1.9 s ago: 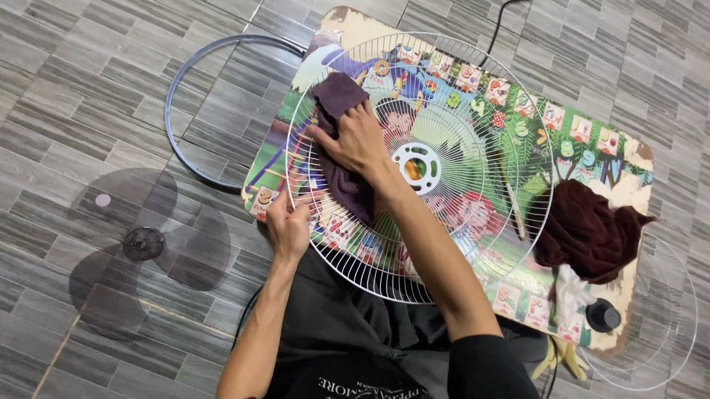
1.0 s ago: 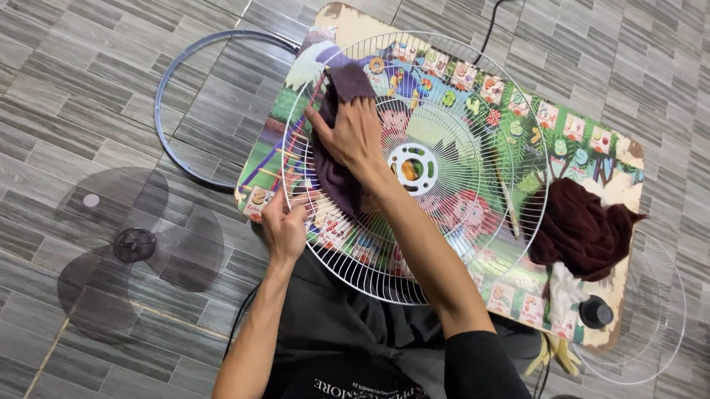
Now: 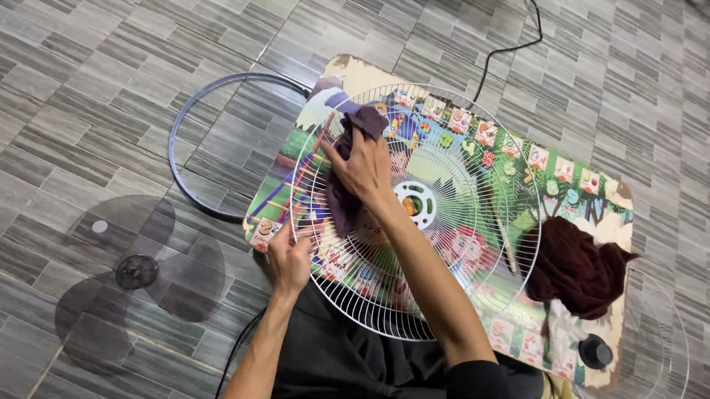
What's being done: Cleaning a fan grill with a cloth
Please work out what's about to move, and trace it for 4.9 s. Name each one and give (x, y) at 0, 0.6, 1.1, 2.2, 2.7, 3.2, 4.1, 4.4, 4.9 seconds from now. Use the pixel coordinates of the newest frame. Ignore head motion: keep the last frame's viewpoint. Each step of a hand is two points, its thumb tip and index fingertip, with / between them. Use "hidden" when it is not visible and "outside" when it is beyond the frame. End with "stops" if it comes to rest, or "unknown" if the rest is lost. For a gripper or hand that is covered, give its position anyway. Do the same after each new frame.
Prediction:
purple cloth: (351, 162) (350, 148) (368, 161) (362, 156) (361, 148) (365, 153) (368, 147) stops
left hand: (310, 250)/(315, 222) (303, 246)/(305, 235) (314, 246)/(323, 226) (315, 246)/(318, 225) (317, 248)/(322, 219) (313, 249)/(314, 209) (311, 245)/(307, 201) stops
right hand: (319, 146)/(351, 125) (310, 139)/(337, 114) (340, 136)/(371, 122) (327, 129)/(363, 121) (327, 123)/(357, 113) (338, 127)/(368, 120) (336, 120)/(376, 87) (342, 116)/(385, 95) (346, 118)/(377, 99)

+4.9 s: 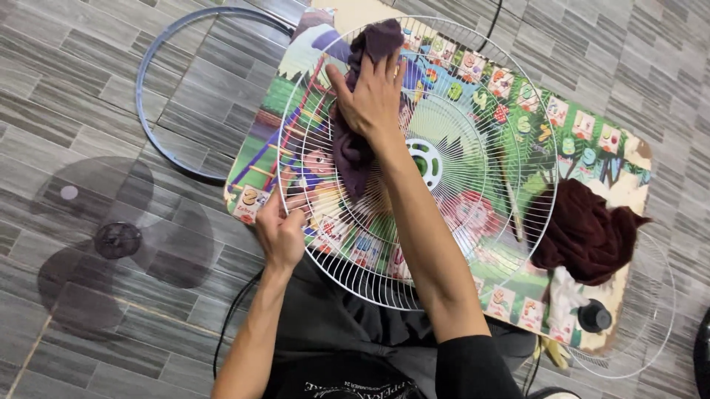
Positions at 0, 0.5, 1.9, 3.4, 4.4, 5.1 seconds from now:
purple cloth: (363, 102) (358, 110) (372, 101) (378, 98) stops
right hand: (332, 69)/(369, 43) (328, 73)/(370, 64) (338, 65)/(397, 32) (360, 65)/(408, 43) (380, 83)/(401, 37) (375, 83)/(396, 35)

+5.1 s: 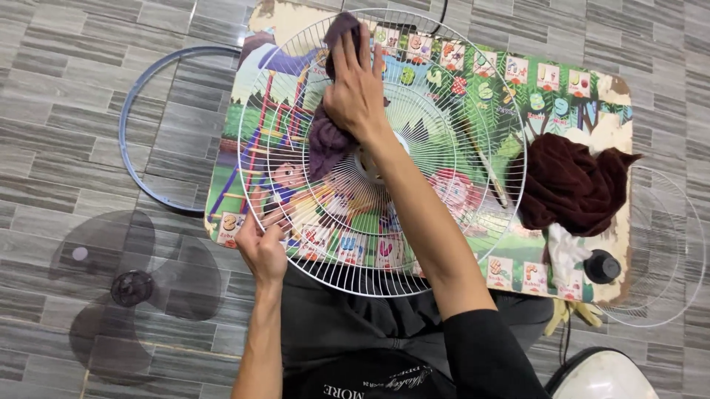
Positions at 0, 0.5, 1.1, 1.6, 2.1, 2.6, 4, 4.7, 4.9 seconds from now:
purple cloth: (337, 93) (337, 92) (334, 95) (339, 91) (338, 99) (339, 93) (355, 99) (356, 100) (359, 92)
left hand: (277, 236)/(261, 187) (277, 234)/(260, 183) (276, 233)/(261, 184) (275, 234)/(258, 184) (277, 235)/(263, 186) (274, 239)/(257, 189) (293, 236)/(275, 188) (287, 234)/(273, 189) (286, 230)/(269, 191)
right hand: (333, 83)/(341, 32) (332, 81)/(343, 31) (330, 83)/(338, 48) (325, 74)/(354, 22) (309, 76)/(347, 35) (312, 72)/(358, 24) (334, 84)/(374, 56) (344, 75)/(383, 65) (341, 70)/(387, 54)

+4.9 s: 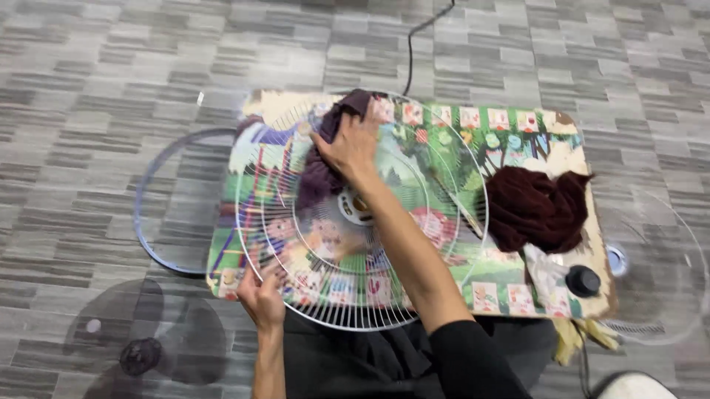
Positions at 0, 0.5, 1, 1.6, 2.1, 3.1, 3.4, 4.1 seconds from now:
purple cloth: (330, 149) (329, 147) (329, 145) (342, 140) (344, 141) (394, 110) (418, 108) (396, 121)
right hand: (310, 133)/(350, 114) (312, 131)/(352, 102) (321, 132)/(355, 113) (350, 131)/(368, 89) (351, 136)/(373, 101) (428, 84)/(431, 69) (402, 94)/(406, 77) (389, 93)/(394, 96)

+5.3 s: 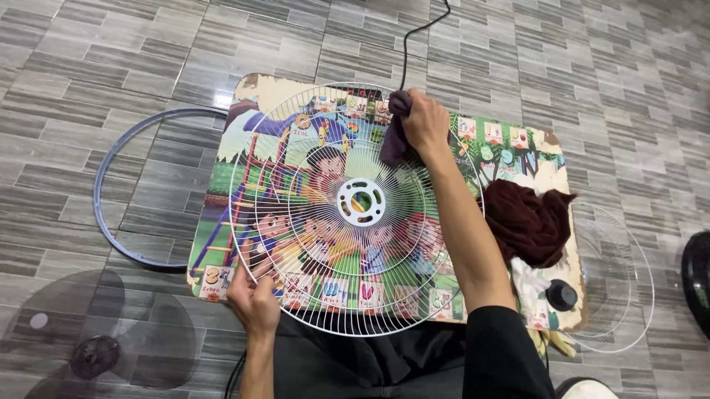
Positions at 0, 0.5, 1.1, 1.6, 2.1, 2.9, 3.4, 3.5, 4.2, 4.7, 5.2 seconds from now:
white wire fan grill: (361, 202) (365, 205) (361, 200) (364, 202) (364, 200) (363, 204) (369, 204) (370, 203) (373, 202) stops
purple cloth: (401, 129) (410, 141) (403, 125) (413, 130) (410, 125) (418, 134) (519, 162) (517, 182) (425, 164) stops
right hand: (402, 102)/(408, 100) (419, 126)/(421, 101) (406, 96)/(414, 100) (431, 112)/(430, 111) (413, 97)/(424, 107) (432, 114)/(435, 106) (553, 141)/(546, 127) (519, 161)/(525, 149) (436, 125)/(445, 115) (452, 131)/(454, 113) (444, 121)/(450, 118)

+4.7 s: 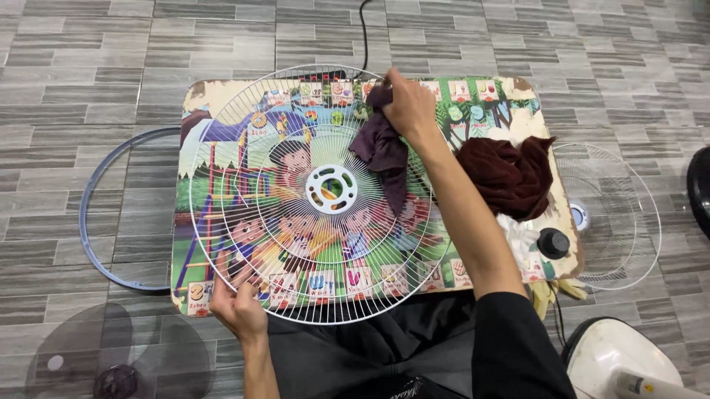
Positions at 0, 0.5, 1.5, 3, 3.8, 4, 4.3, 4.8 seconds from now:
purple cloth: (382, 142) (381, 138) (379, 142) (384, 149) (378, 135) (402, 113) (575, 78) (464, 88)
left hand: (248, 289)/(222, 248) (249, 287)/(224, 249) (240, 292)/(212, 252) (237, 294)/(208, 248) (242, 293)/(212, 250) (244, 292)/(214, 253) (249, 287)/(224, 253) (247, 285)/(218, 247)
right hand: (396, 98)/(393, 79) (386, 90)/(390, 86) (388, 102)/(390, 93) (402, 127)/(408, 92) (394, 89)/(394, 85) (437, 72)/(420, 55) (664, 15)/(621, 23) (504, 54)/(483, 55)

